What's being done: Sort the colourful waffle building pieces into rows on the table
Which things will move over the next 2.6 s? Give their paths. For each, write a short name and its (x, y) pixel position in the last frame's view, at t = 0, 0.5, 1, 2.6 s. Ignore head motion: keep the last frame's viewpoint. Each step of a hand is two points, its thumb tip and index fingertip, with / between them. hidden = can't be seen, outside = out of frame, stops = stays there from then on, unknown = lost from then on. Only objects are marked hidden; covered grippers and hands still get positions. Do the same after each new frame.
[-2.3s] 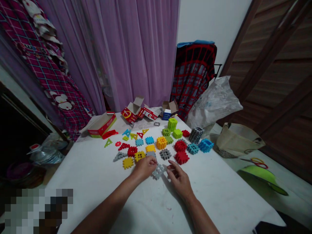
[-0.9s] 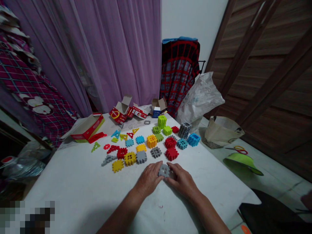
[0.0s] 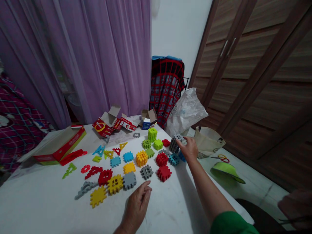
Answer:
left hand: (148, 190)/(150, 182) (148, 191)/(150, 183) (149, 192)/(152, 185) (99, 150)/(99, 152)
right hand: (177, 139)/(182, 138) (177, 140)/(181, 137) (177, 146)/(178, 142) unknown

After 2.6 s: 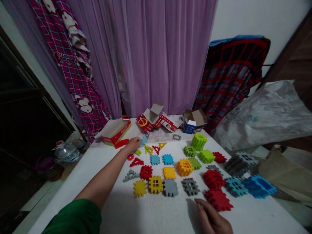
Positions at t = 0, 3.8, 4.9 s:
blue triangle piece: (144, 140) (175, 150) (175, 150)
blue triangle piece: hidden (146, 141) (174, 149)
left hand: (141, 142)/(141, 144) (143, 143)/(145, 142) (173, 152)/(173, 150)

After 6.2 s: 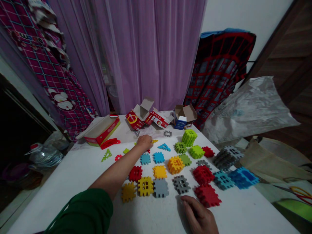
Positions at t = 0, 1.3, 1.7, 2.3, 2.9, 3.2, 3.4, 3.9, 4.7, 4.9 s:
yellow triangle piece: (140, 149) (140, 149) (140, 149) (139, 151) (145, 140) (150, 142) stops
left hand: (152, 144)/(152, 143) (152, 143)/(153, 141) (146, 142)/(148, 141) (139, 151)/(142, 151) (144, 144)/(145, 142) (147, 144)/(147, 140) (145, 144)/(143, 142) (145, 143)/(145, 144) stops

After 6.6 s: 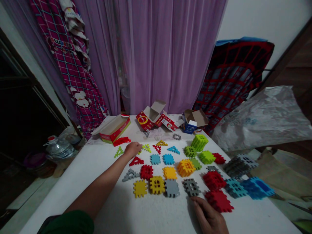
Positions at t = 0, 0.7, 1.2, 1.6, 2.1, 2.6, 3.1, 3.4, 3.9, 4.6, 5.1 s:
lime green triangle piece: (119, 151) (120, 151) (124, 149) (125, 153) (125, 152) (145, 148) stops
left hand: (141, 145)/(141, 149) (119, 151)/(118, 151) (121, 151)/(121, 157) (124, 155)/(122, 156) (120, 155)/(121, 155) (141, 149)/(143, 149) (142, 150)/(145, 147) (138, 150)/(137, 149) (134, 153)/(135, 150) (154, 149)/(156, 149) (158, 150)/(159, 150)

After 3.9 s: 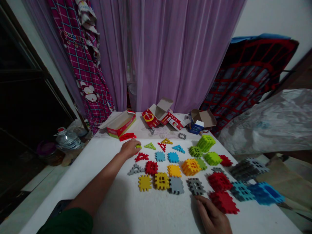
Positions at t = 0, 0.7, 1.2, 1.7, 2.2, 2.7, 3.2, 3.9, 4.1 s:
red triangle piece: (162, 146) (162, 146) (165, 147) (165, 148) (165, 147) (165, 146) (153, 134) (151, 139) (150, 138)
left hand: (139, 149)/(140, 146) (158, 146)/(161, 147) (163, 148)/(164, 148) (162, 149)/(162, 148) (161, 149)/(162, 148) (162, 147)/(162, 148) (151, 135)/(151, 139) (148, 139)/(150, 140) (148, 138)/(149, 139)

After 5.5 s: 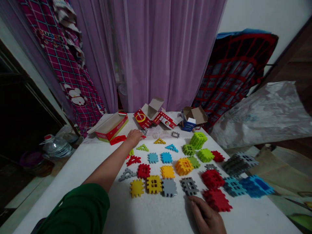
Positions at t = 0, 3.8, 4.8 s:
red triangle piece: (143, 137) (148, 142) (148, 142)
small pink-red gear piece: hidden (120, 144) (126, 156)
left hand: (143, 139)/(142, 138) (121, 141)/(120, 143) (122, 162)/(124, 154)

